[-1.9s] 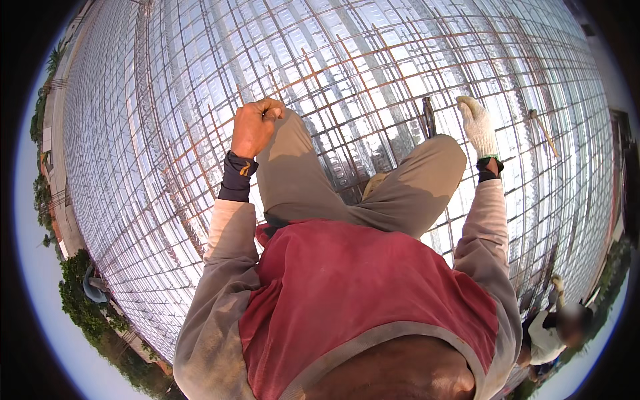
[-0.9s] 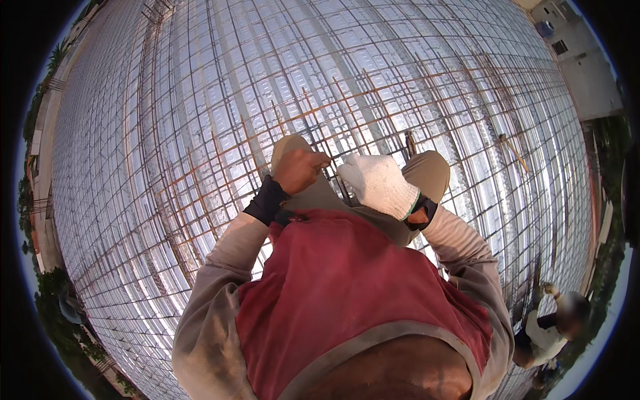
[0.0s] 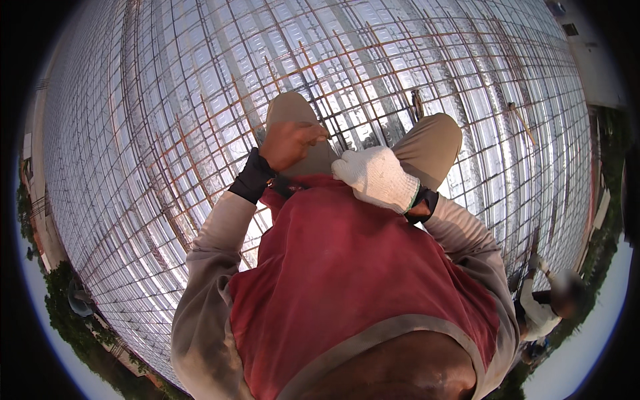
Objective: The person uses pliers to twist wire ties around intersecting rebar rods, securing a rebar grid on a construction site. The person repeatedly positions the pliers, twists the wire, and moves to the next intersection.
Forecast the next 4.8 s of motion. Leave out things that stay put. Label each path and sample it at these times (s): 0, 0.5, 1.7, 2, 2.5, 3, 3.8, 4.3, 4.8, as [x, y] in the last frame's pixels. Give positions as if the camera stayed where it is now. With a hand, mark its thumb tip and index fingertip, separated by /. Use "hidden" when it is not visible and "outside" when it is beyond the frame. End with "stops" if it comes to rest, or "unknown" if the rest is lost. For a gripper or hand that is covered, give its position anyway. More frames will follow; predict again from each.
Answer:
thin tie wire: [333, 148] [351, 117] hidden hidden [393, 93] [384, 136] [377, 123] [363, 143] [381, 168]
left hand: [311, 140]/[323, 135] [296, 127]/[318, 121] [327, 113]/[339, 108] [292, 96]/[305, 89] [363, 96]/[370, 94] [351, 112]/[363, 107] [339, 119]/[341, 117] [333, 116]/[337, 114] [357, 128]/[359, 130]
right hand: [348, 175]/[346, 172] [388, 121]/[386, 117] [422, 93]/[419, 86] [423, 124]/[422, 116] [421, 102]/[421, 99] [413, 175]/[411, 167] [406, 138]/[405, 132] [400, 169]/[395, 163] [403, 172]/[403, 162]

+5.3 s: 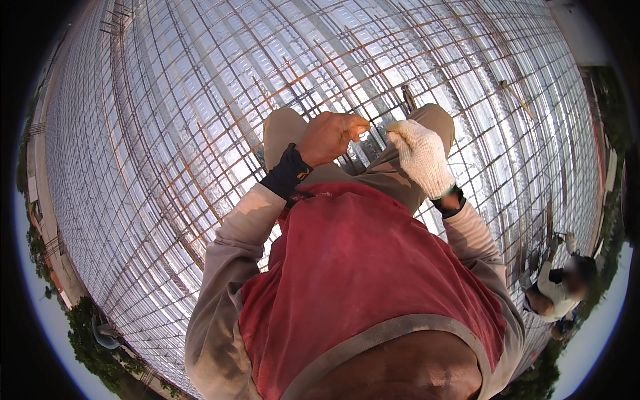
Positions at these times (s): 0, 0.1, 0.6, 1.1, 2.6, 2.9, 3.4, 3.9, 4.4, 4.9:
thin tie wire: [378, 126] [380, 129] [371, 151] [386, 153] [372, 153] hidden hidden hidden hidden hidden
left hand: [357, 133]/[367, 130] [348, 128]/[356, 125] [350, 137]/[358, 135] [351, 159]/[366, 159] [354, 143]/[356, 142] [285, 96]/[287, 91] [272, 133]/[271, 116] [270, 132]/[271, 115] [267, 134]/[268, 118] [335, 126]/[334, 116]
right hand: [393, 134]/[392, 131] [399, 138]/[399, 137] [393, 161]/[391, 157] [410, 145]/[409, 143] [394, 158]/[392, 155] [446, 128]/[443, 121] [471, 154]/[467, 148] [453, 168]/[449, 167] [395, 107]/[390, 113] [392, 113]/[384, 116]

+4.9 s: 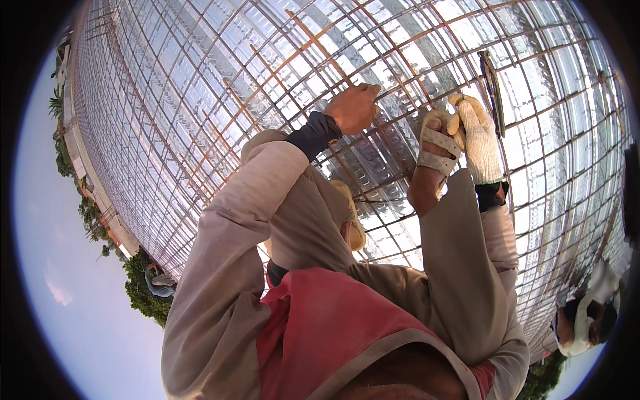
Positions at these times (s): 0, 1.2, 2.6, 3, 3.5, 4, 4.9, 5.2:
thin tie wire: hidden [454, 104] [439, 105] [433, 100] [429, 101] [430, 104] [391, 98] [393, 110]
left hand: [375, 107]/[375, 89] [387, 89]/[387, 81] [344, 90]/[344, 97] [342, 90]/[343, 97] [342, 90]/[342, 94] [340, 90]/[340, 94] [385, 103]/[371, 96] [362, 84]/[354, 78]
right hand: [463, 102]/[450, 103] [456, 115]/[446, 119] [449, 115]/[439, 119] [443, 111]/[434, 115] [441, 109]/[432, 114] [444, 111]/[435, 108] [412, 114]/[405, 105] [422, 121]/[416, 111]

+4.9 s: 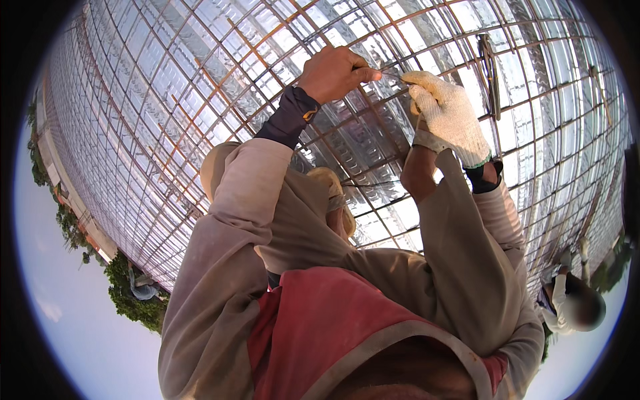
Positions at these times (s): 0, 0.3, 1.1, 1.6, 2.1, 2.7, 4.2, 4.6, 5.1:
thin tie wire: [391, 75] [391, 88] [365, 87] [362, 87] [363, 95] [348, 80] [381, 107] [464, 140] [494, 122]
left hand: [384, 80]/[365, 73] [357, 59]/[345, 54] [337, 78]/[336, 74] [350, 77]/[343, 75] [363, 77]/[358, 78] [345, 83]/[352, 70] [364, 74]/[360, 73] [424, 128]/[430, 116] [437, 92]/[440, 89]
right hand: [416, 93]/[407, 83] [422, 101]/[416, 91] [386, 93]/[378, 93] [380, 93]/[374, 92] [374, 114]/[372, 120] [362, 83]/[359, 84] [413, 138]/[408, 134] [506, 161]/[501, 153] [548, 180]/[547, 176]

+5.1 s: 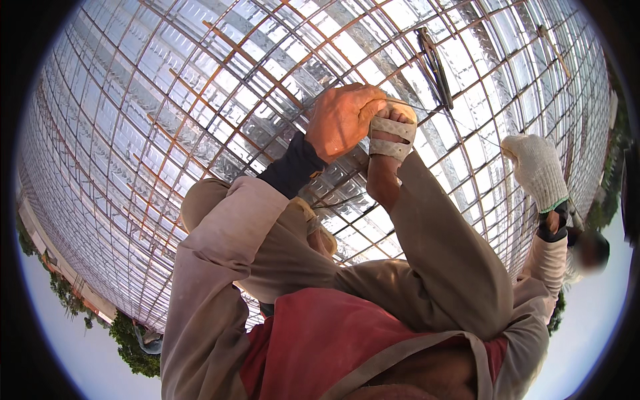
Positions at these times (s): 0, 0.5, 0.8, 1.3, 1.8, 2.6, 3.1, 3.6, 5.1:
thin tie wire: [445, 116] [441, 137] [465, 105] [469, 105] [451, 134] [515, 130] [481, 118] [463, 130] hidden
left hand: [380, 103]/[383, 98] [385, 108]/[393, 105] [390, 109]/[395, 107] [433, 134]/[433, 117] [424, 126]/[436, 115] [466, 145]/[477, 127] [423, 101]/[442, 82] [397, 116]/[414, 91] [179, 154]/[162, 161]
right hand: [513, 156]/[511, 151] [483, 172]/[483, 170] [518, 108]/[516, 104] [502, 117]/[500, 116] [483, 158]/[477, 151] [534, 126]/[532, 112] [511, 144]/[509, 138] [516, 131]/[516, 130] [459, 87]/[459, 82]

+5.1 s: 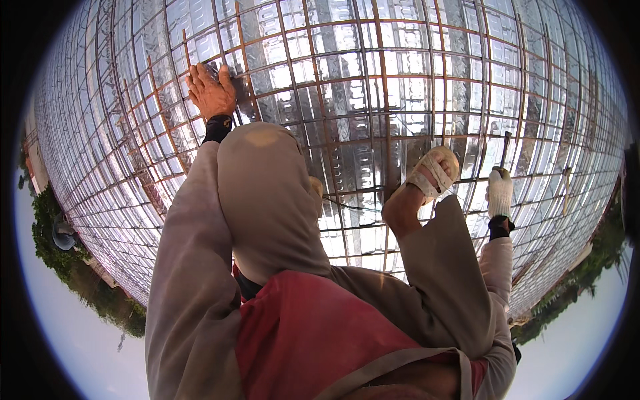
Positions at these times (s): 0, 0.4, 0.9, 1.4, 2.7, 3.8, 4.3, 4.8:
dark metal pliers: [503, 157] [445, 139] [415, 130] [420, 135] [410, 149] [413, 137] [407, 145] [413, 149]
left hand: [225, 65]/[199, 61] [233, 64]/[212, 56] [240, 67]/[221, 58] stops
right hand: [493, 172]/[492, 168] [467, 164]/[465, 147] [438, 161]/[446, 142] [441, 152]/[448, 147] [419, 178]/[425, 181] [440, 167]/[450, 149] [419, 178]/[430, 175] [431, 163]/[428, 177]

